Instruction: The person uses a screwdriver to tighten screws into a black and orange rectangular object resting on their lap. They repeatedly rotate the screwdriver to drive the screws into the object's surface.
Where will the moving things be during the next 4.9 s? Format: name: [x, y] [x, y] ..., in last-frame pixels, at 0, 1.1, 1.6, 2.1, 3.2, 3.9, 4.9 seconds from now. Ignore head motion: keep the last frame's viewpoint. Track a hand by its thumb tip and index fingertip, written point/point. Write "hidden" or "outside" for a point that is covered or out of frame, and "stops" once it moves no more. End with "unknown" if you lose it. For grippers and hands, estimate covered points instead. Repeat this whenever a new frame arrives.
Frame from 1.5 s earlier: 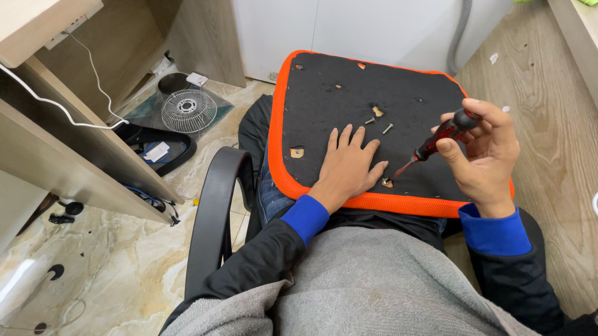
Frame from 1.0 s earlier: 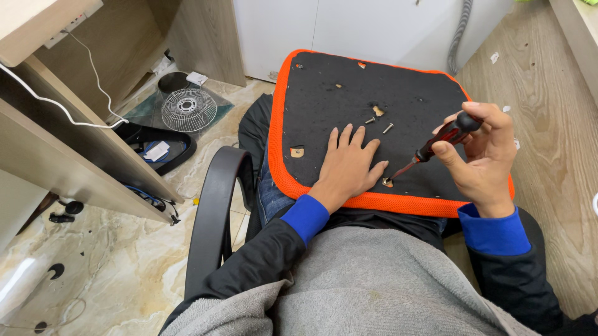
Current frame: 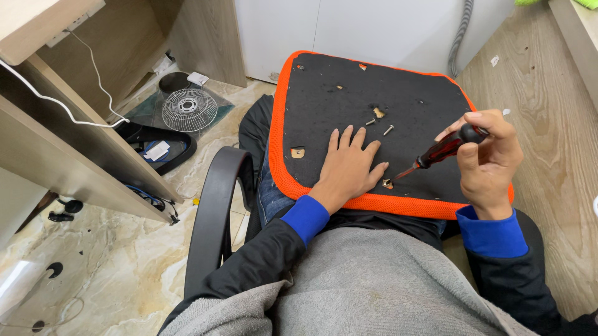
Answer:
right hand: [452, 146]/[468, 115] [451, 149]/[471, 107] [450, 147]/[468, 111] [440, 148]/[465, 109] [452, 139]/[469, 110] [452, 138]/[465, 107] [440, 143]/[464, 106]

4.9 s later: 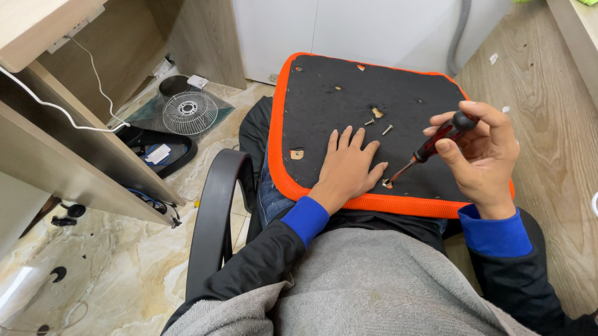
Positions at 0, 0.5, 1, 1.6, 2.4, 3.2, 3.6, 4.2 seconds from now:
right hand: [439, 141]/[462, 104] [439, 145]/[462, 113] [437, 144]/[460, 114] [451, 142]/[462, 107] [438, 141]/[460, 110] [435, 146]/[460, 112] [431, 148]/[457, 111] [446, 143]/[462, 105]

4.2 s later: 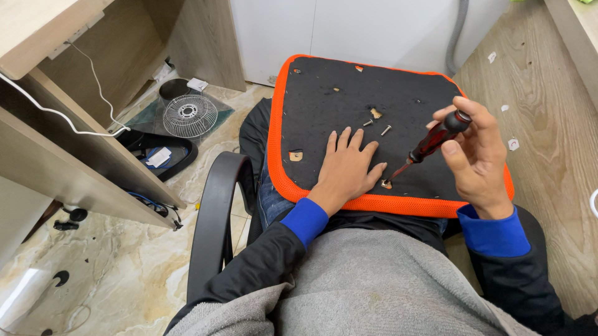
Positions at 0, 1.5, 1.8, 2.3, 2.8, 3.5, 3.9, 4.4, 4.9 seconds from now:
red and black screwdriver: [432, 141] [428, 137] [430, 139] [428, 141] [427, 143] [439, 136] [447, 150] [436, 136] [423, 140]
left hand: [383, 167]/[374, 142] [383, 166]/[374, 141] [383, 166]/[374, 142] [383, 166]/[374, 142] [383, 166]/[374, 141] [383, 166]/[373, 142] [383, 166]/[374, 142] [382, 167]/[374, 143] [380, 186]/[381, 177]
right hand: [443, 144]/[458, 105] [433, 138]/[453, 101] [439, 142]/[453, 106] [441, 144]/[451, 111] [430, 149]/[448, 111] [472, 126]/[473, 101] [471, 129]/[465, 128] [466, 124]/[447, 109] [418, 141]/[441, 105]

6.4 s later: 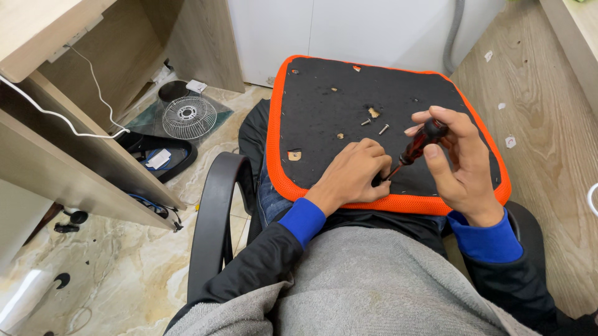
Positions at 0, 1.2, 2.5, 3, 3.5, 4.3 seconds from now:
right hand: [426, 149]/[435, 116] [430, 144]/[440, 112] [433, 142]/[444, 105] [414, 150]/[436, 109] [411, 149]/[438, 110] [415, 140]/[441, 103]

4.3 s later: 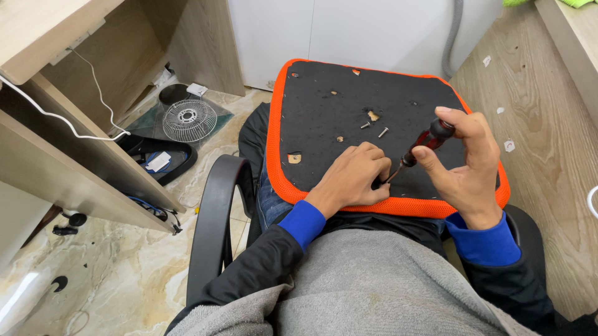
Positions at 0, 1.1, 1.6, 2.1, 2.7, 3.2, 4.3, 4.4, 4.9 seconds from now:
red and black screwdriver: [423, 145] [418, 142] [422, 143] [422, 147] [428, 147] [423, 147] [432, 139] stops
black seat cushion with orange trim: [382, 133] [381, 133] [382, 132] [384, 127] [388, 117] [376, 118] stops
small metal screw: [383, 184] [383, 182] [385, 183] [387, 182] hidden hidden hidden hidden [390, 172]
left hand: [385, 188]/[378, 181] [394, 193]/[385, 177] [399, 197]/[391, 152] [397, 215]/[400, 165] [398, 216]/[404, 164] [397, 208]/[399, 157] stops
right hand: [414, 143]/[439, 106] [418, 149]/[437, 110] [427, 140]/[443, 108] [415, 151]/[437, 117] [431, 157]/[447, 121] [428, 155]/[444, 122] [439, 144]/[459, 111] [438, 146]/[456, 113] [436, 139]/[458, 105]

